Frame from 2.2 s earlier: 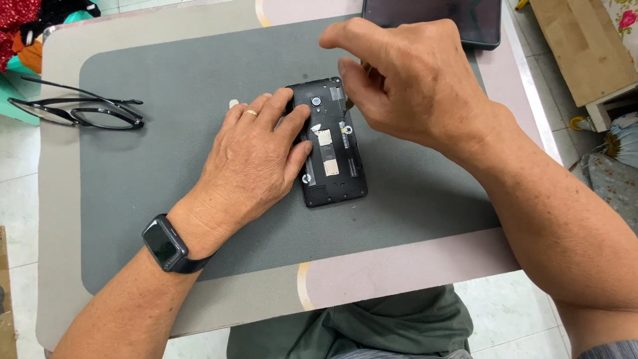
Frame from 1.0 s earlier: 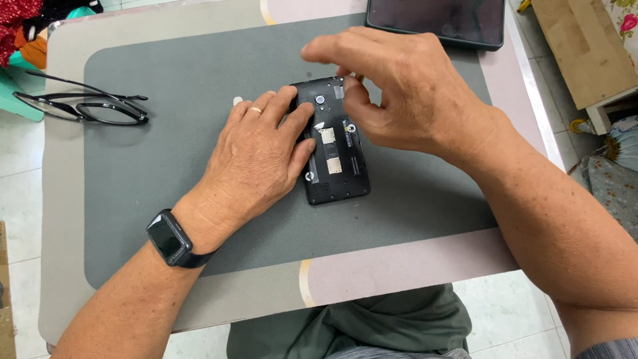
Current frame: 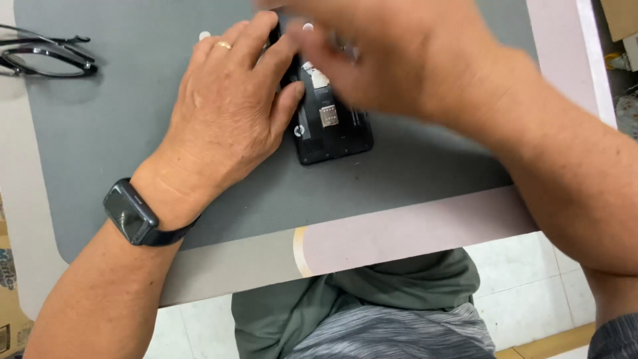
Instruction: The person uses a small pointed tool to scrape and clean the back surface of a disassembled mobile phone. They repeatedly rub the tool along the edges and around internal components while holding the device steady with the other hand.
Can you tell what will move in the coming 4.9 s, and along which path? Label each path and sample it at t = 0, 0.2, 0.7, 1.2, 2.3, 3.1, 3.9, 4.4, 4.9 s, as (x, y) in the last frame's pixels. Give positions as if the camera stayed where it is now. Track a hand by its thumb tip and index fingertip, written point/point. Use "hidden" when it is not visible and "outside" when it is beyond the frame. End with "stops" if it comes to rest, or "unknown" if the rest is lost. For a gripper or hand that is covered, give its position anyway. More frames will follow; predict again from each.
small brass-colored pointed screwdriver: outside outside outside outside hidden (368, 4) outside (360, 7) (371, 1)
left hand: (292, 83)/(290, 52) (293, 85)/(279, 37) (298, 82)/(289, 44) (303, 78)/(289, 24) (311, 95)/(295, 13) (306, 110)/(270, 25) (304, 112)/(268, 21) (305, 110)/(269, 20) (306, 107)/(272, 17)
right hand: (306, 27)/(268, 24) (319, 44)/(274, 53) outside outside outside outside outside outside outside

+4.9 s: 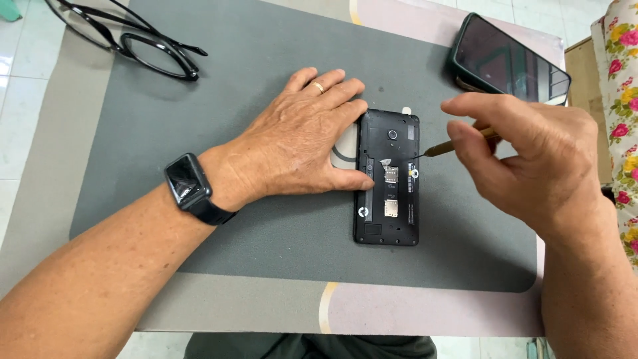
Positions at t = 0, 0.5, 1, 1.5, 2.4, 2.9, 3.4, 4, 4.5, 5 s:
small brass-colored pointed screwdriver: (461, 143) (453, 109) (424, 98) (416, 102) (411, 103) (391, 77) (401, 80) (408, 82) stops
left hand: (368, 188)/(363, 108) (364, 172)/(353, 124) (366, 170)/(355, 121) (367, 171)/(357, 120) (368, 172)/(354, 125) (365, 171)/(358, 118) (363, 171)/(360, 115) (366, 173)/(360, 123) (363, 173)/(361, 119) (364, 173)/(363, 115)
right hand: (461, 117)/(451, 111) (472, 66)/(463, 61) (443, 60)/(430, 52) (432, 69)/(421, 61) (430, 68)/(415, 64) (397, 54)/(378, 37) (410, 53)/(383, 43) (417, 71)/(377, 51) (414, 69)/(378, 46) (390, 80)/(362, 60)

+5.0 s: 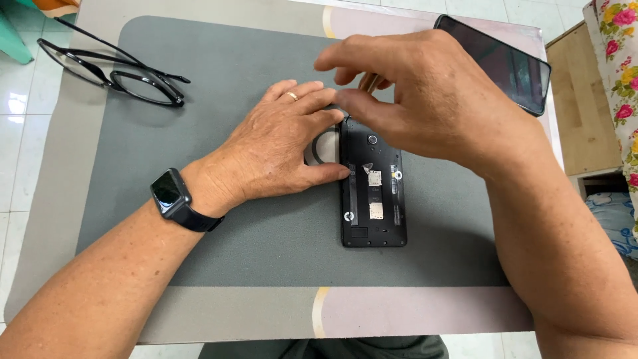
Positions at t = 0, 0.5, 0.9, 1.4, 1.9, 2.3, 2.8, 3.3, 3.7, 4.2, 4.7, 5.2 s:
right hand: (352, 86)/(323, 70) (366, 81)/(330, 67) (358, 82)/(327, 58) (365, 81)/(329, 56) (353, 79)/(372, 81) (357, 70)/(343, 62) (370, 73)/(341, 59) (357, 77)/(341, 52) (354, 78)/(341, 53) (363, 79)/(333, 50) (363, 75)/(339, 52) (374, 70)/(348, 60)

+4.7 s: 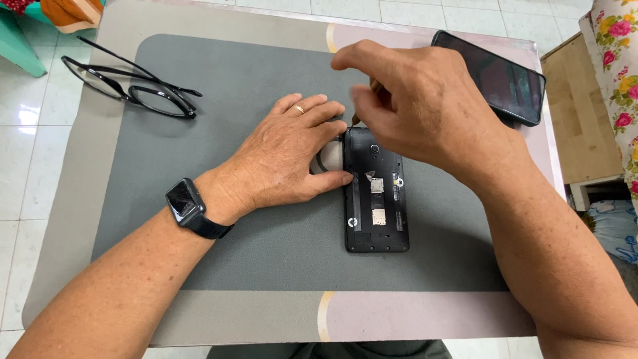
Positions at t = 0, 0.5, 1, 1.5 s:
right hand: (365, 88)/(342, 67) (375, 83)/(351, 74) (367, 87)/(357, 79) (370, 92)/(350, 67)

